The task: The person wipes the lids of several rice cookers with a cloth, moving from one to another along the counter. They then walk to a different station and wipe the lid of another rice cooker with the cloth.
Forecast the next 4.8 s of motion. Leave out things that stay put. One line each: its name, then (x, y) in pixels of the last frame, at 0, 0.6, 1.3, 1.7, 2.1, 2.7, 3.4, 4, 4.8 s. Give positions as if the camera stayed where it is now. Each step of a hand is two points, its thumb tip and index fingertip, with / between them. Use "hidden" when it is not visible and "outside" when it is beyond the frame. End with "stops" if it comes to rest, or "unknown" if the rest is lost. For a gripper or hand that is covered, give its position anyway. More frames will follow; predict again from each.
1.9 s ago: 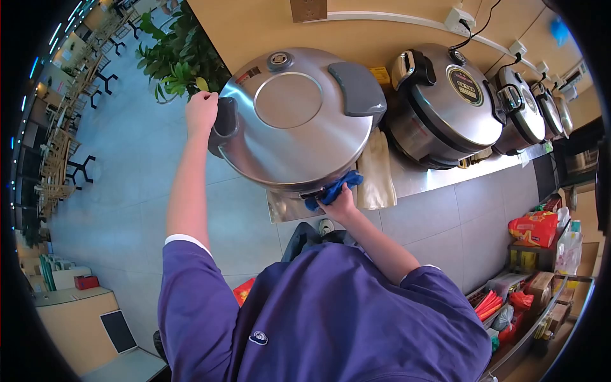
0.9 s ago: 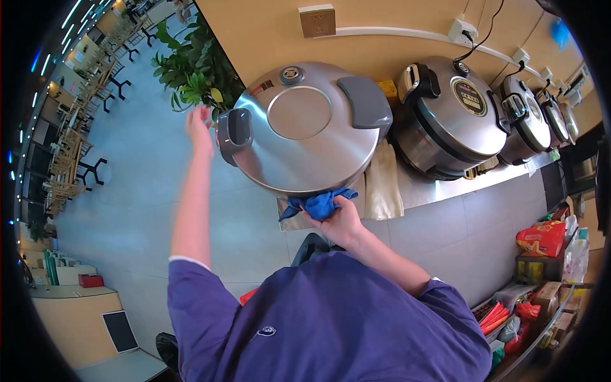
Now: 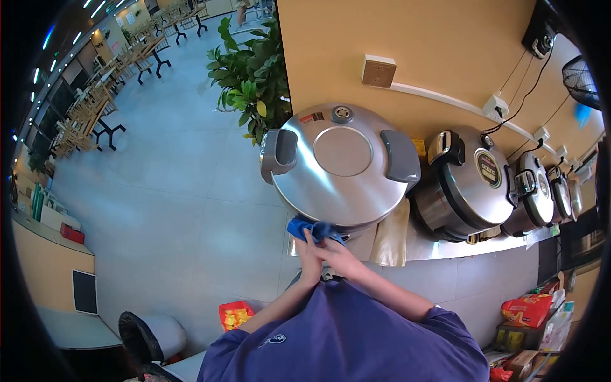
blue cloth: (311, 230) (310, 238) (295, 221) (289, 215) (294, 225) (287, 214) (282, 177) (286, 143) (299, 120)
left hand: (308, 232)/(306, 226) (301, 228)/(302, 226) (290, 218)/(278, 212) (286, 215)/(277, 209) (282, 218)/(283, 219) (280, 209)/(282, 210) (290, 178)/(287, 173) (288, 147)/(291, 140) (301, 117)/(307, 113)
right hand: (313, 246)/(310, 248) (344, 185)/(352, 167) (451, 351)/(433, 346) (436, 379)/(453, 374) (443, 369)/(461, 359) (339, 195)/(349, 175) (338, 191)/(348, 176) stops

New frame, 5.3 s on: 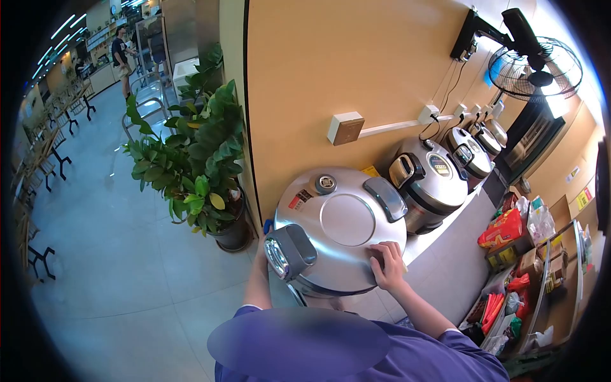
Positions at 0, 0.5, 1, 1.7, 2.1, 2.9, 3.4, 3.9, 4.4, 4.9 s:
blue cloth: (267, 227) (269, 267) (295, 291) (350, 278) (375, 251) (360, 243) (345, 205) (372, 246) (384, 244) (388, 250)
left hand: (272, 227)/(273, 223) (277, 268)/(272, 264) (297, 291)/(287, 282) (352, 288)/(345, 272) (376, 260)/(363, 231) (317, 227)/(301, 217) (316, 227)/(296, 222) (315, 228)/(300, 229) (320, 229)/(300, 229) (322, 232)/(303, 227)
right hand: (373, 260)/(375, 248) (373, 260)/(374, 249) (377, 259)/(378, 247) (382, 260)/(385, 247) (386, 257)/(386, 241) (347, 276)/(347, 243) (327, 225)/(336, 198) (363, 261)/(368, 241) (378, 247)/(384, 237) (384, 246)/(394, 244)

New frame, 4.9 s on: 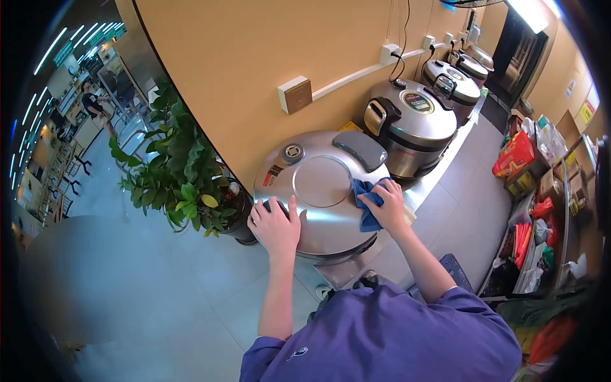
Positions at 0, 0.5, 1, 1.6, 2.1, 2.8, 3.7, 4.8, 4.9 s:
blue cloth: (368, 202) (406, 214) (447, 304) (431, 318) (439, 320) (490, 253) (505, 223) hidden hidden
left hand: (291, 199)/(273, 200) (286, 199)/(273, 201) (264, 199)/(258, 195) (477, 187)/(470, 184) (449, 212)/(440, 207) (440, 195)/(436, 198) (460, 179)/(455, 181) (479, 136)/(475, 139) (480, 126)/(475, 131)
right hand: (363, 198)/(373, 194) (406, 202)/(410, 209) (450, 292)/(447, 300) (439, 305)/(432, 310) (446, 308)/(438, 316) (494, 247)/(489, 254) (507, 215)/(504, 225) (516, 192)/(513, 199) (518, 182)/(515, 190)

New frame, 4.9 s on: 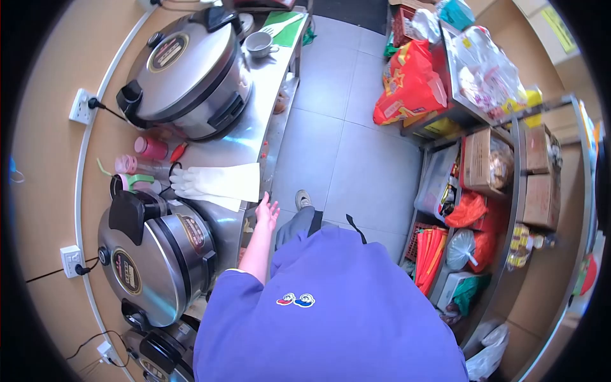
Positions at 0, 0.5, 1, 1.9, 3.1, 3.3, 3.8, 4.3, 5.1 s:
blue cloth: hidden (373, 187) (368, 120) (356, 92) (171, 55) (172, 55) (177, 44) (185, 42) (177, 51)
left hand: (267, 192)/(266, 197) (263, 180)/(252, 177) (260, 165)/(247, 167) (254, 167)/(251, 170) (257, 164)/(256, 167) (261, 163)/(255, 167) (252, 166)/(251, 169) (255, 171)/(254, 175) (249, 165)/(250, 168)
right hand: (388, 253)/(383, 262) (375, 176)/(372, 189) (364, 116)/(371, 125) (348, 82)/(355, 92) (185, 55)/(172, 52) (182, 53)/(170, 54) (182, 54)/(172, 49) (189, 55)/(177, 48) (187, 57)/(174, 53)

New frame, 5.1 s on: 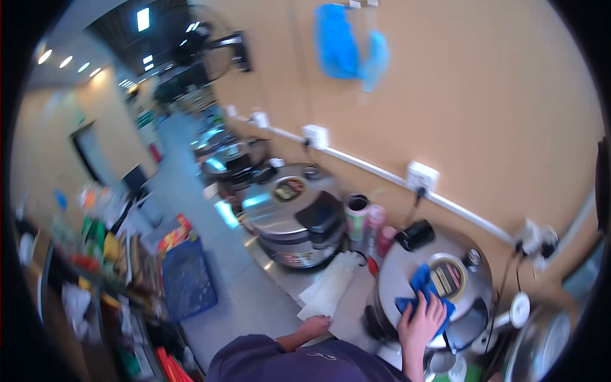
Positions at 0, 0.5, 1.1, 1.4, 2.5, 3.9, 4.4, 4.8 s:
blue cloth: (423, 298) (434, 303) (426, 299) (461, 278) (480, 314) (458, 305) (430, 324) (431, 323)
right hand: (411, 307)/(423, 294) (412, 312)/(425, 303) (413, 314)/(422, 299) (462, 291)/(465, 281) (477, 323)/(483, 320) (459, 316)/(462, 312) (424, 336)/(429, 331) (425, 333)/(431, 328)

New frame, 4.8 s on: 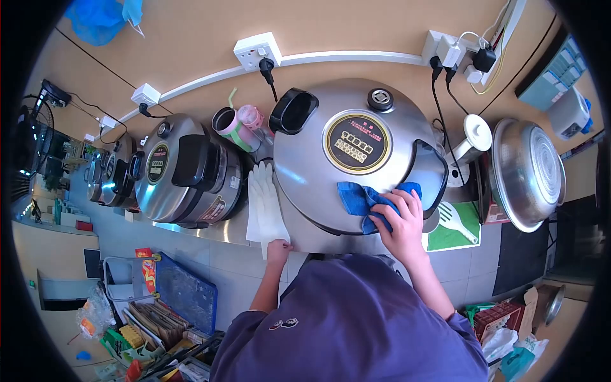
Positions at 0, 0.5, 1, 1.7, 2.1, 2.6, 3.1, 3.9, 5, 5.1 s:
blue cloth: (372, 203) (329, 177) (280, 145) (339, 203) (353, 185) (325, 116) (328, 93) (362, 194) (387, 174) (386, 189)
right hand: (374, 218)/(377, 210) (335, 200)/(323, 175) (282, 158)/(273, 141) (336, 227)/(336, 210) (344, 206)/(350, 180) (320, 131)/(331, 104) (323, 107)/(334, 86) (364, 219)/(362, 203) (379, 188)/(390, 177) (376, 205)/(389, 194)

